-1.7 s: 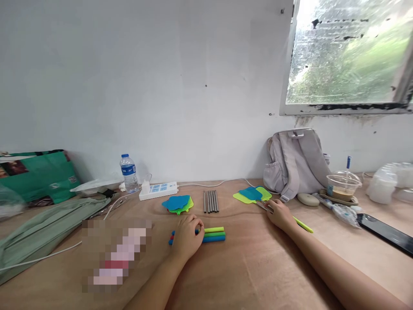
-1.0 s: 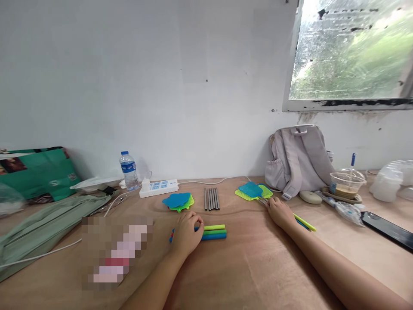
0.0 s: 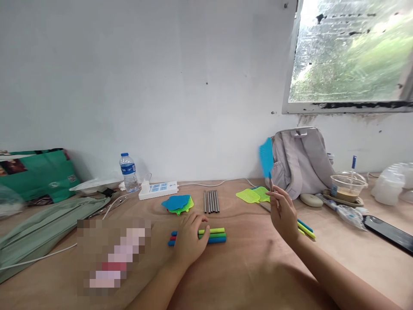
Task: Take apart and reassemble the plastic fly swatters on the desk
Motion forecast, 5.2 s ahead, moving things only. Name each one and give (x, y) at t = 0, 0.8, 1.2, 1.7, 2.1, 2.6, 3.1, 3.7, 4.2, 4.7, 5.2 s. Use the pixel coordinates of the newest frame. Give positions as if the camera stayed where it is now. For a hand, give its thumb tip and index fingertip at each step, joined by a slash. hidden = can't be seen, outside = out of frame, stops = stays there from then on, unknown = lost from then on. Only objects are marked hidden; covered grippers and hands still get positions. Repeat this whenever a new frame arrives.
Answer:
blue swatter head: (267, 158) (285, 210) (285, 204) (283, 194) (305, 186) (279, 182) (235, 191) (247, 196) (218, 206) (202, 220) (217, 209)
blue handle grip: (294, 236) (239, 243) (241, 244) (243, 246) (224, 230) (224, 232) (226, 231) (240, 222) (216, 254) (198, 260) (185, 248)
metal swatter rod: (277, 201) (257, 227) (258, 226) (261, 220) (275, 215) (270, 225) (261, 243) (268, 240) (245, 275) (237, 281) (245, 269)
left hand: (207, 226)/(209, 225) (237, 249)/(239, 244) (239, 248)/(244, 251) (240, 241)/(239, 263) (225, 235)/(228, 240) (221, 236)/(226, 231) (226, 235)/(232, 226) (207, 239)/(215, 225) (211, 266)/(219, 251) (186, 268)/(194, 262) (176, 253)/(184, 250)
right hand: (272, 200)/(266, 194) (256, 213)/(264, 226) (256, 210)/(266, 226) (265, 201)/(272, 216) (286, 194)/(292, 207) (267, 202)/(274, 209) (237, 227)/(241, 225) (246, 217)/(255, 222) (217, 245)/(227, 247) (206, 256)/(215, 257) (223, 243)/(226, 244)

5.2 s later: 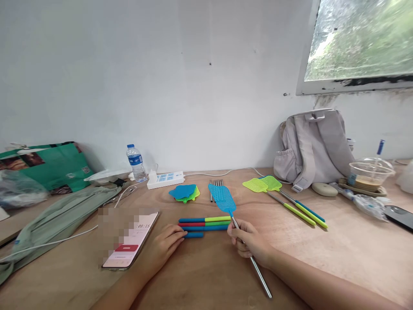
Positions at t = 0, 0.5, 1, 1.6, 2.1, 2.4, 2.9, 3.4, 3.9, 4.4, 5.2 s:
blue swatter head: (222, 198) (218, 199) (209, 198) (205, 264) hidden (176, 198) (186, 188) stops
metal swatter rod: (251, 257) (251, 257) (251, 229) (278, 228) (323, 189) (305, 207) (278, 213) (271, 218) (243, 193) (236, 191) (225, 189)
left hand: (183, 239)/(190, 236) (186, 237)/(192, 235) (194, 235)/(202, 223) (229, 270)/(238, 247) outside/(195, 290) (171, 181)/(171, 177) (180, 202)/(190, 196) (191, 240)/(200, 231) (188, 235)/(194, 235) (188, 233)/(193, 231) (186, 234)/(188, 234)
right hand: (228, 231)/(231, 232) (227, 235)/(230, 234) (232, 221)/(230, 229) (251, 240)/(246, 243) (298, 190)/(300, 197) (323, 184)/(314, 209) (270, 197)/(274, 204) (269, 197)/(267, 209) (249, 208)/(246, 202) unknown

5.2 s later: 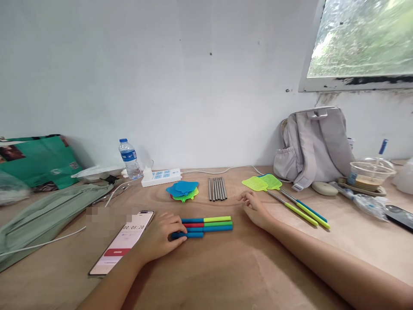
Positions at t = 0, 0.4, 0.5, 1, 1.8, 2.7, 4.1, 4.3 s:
lime swatter head: (255, 183) (255, 183) (255, 183) (240, 140) (176, 139) (124, 153) (196, 149) (202, 148)
lime handle grip: (301, 214) (301, 214) (297, 210) (280, 195) (237, 193) (243, 222) (218, 234) (217, 234)
metal swatter rod: (276, 198) (276, 198) (277, 197) (260, 166) (207, 166) (143, 162) (186, 189) (184, 190)
left hand: (184, 236)/(186, 236) (184, 236)/(187, 235) (185, 236)/(188, 236) (205, 194)/(204, 187) (196, 154)/(204, 165) (131, 155)/(125, 158) (195, 168)/(196, 168) (198, 169)/(198, 170)
right hand: (246, 207)/(240, 202) (272, 211)/(265, 207) (280, 203)/(278, 200) (265, 175)/(263, 178) (210, 174)/(215, 189) (244, 198)/(241, 211) (234, 239)/(233, 236) (233, 237)/(232, 235)

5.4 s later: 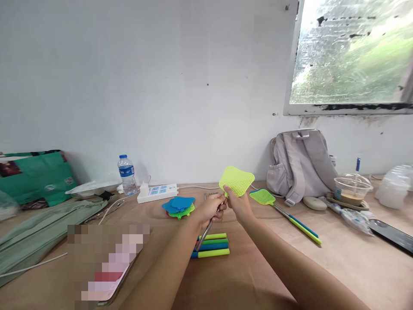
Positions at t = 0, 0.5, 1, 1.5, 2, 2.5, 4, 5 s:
lime swatter head: (236, 181) (238, 176) (279, 176) (238, 173) (228, 176) (177, 173) (178, 202) (178, 202)
metal swatter rod: (210, 224) (222, 228) (226, 235) (219, 220) (219, 216) (214, 196) (222, 203) (222, 203)
lime swatter head: (263, 197) (263, 197) (263, 197) (263, 197) (263, 197) (263, 197) hidden (181, 173)
lime handle grip: (305, 231) (305, 231) (305, 231) (305, 231) (305, 231) (305, 231) hidden (219, 230)
metal swatter rod: (281, 212) (281, 212) (281, 212) (281, 212) (281, 212) (281, 212) hidden (201, 200)
left hand: (230, 196)/(226, 203) (232, 196)/(231, 203) (237, 202)/(235, 208) (214, 185)/(211, 198) (216, 180)/(210, 190) (175, 178)/(176, 178) (188, 191)/(184, 195) (194, 178)/(194, 188)
right hand: (224, 187)/(227, 193) (231, 180)/(230, 187) (257, 170)/(253, 169) (240, 176)/(245, 185) (221, 194)/(227, 199) (224, 210)/(224, 206) unknown

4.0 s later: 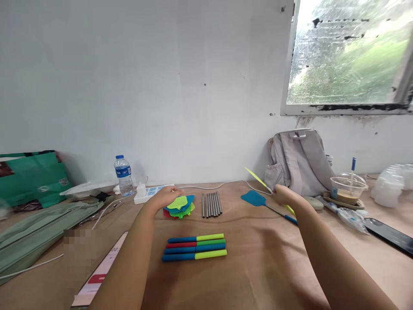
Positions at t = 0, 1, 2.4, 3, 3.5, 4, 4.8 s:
lime swatter head: hidden (176, 173) (134, 161) (145, 161) (167, 155) (218, 159) (272, 153)
lime handle grip: hidden (215, 231) (236, 228) (236, 233) stops
metal swatter rod: hidden (197, 200) (165, 193) (171, 196) (178, 205) (198, 214) (240, 251)
left hand: (185, 191)/(182, 195) (191, 178)/(191, 188) (150, 166)/(145, 177) (160, 168)/(154, 177) (180, 174)/(180, 177) (216, 181)/(215, 190) (245, 203)/(244, 215)

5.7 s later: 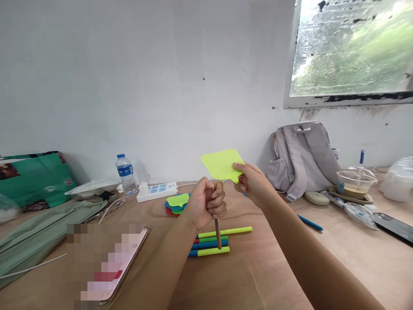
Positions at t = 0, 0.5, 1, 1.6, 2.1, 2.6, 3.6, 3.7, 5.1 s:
lime swatter head: (223, 165) (212, 169) (174, 162) (178, 195) (178, 199) (174, 200) (171, 199) stops
metal swatter rod: (217, 219) (208, 212) (196, 192) (234, 198) (227, 200) (225, 201) (224, 201) (224, 201) hidden
blue fly swatter: (299, 217) (299, 217) (299, 217) (299, 217) (299, 217) (299, 217) (281, 209) (281, 208) (209, 194)
left hand: (216, 186)/(212, 197) (208, 172)/(204, 188) (179, 166)/(184, 168) (177, 193)/(176, 194) (181, 207)/(176, 197) (186, 213)/(189, 207) (187, 208)/(187, 201) (189, 205)/(190, 198) (221, 192)/(220, 192)
right hand: (233, 164)/(235, 169) (222, 170)/(221, 178) (208, 211)/(209, 209) (236, 206)/(236, 209) (232, 207)/(229, 210) (231, 207)/(223, 203) (274, 205)/(277, 204) (272, 205)/(276, 204) (227, 178)/(221, 185)

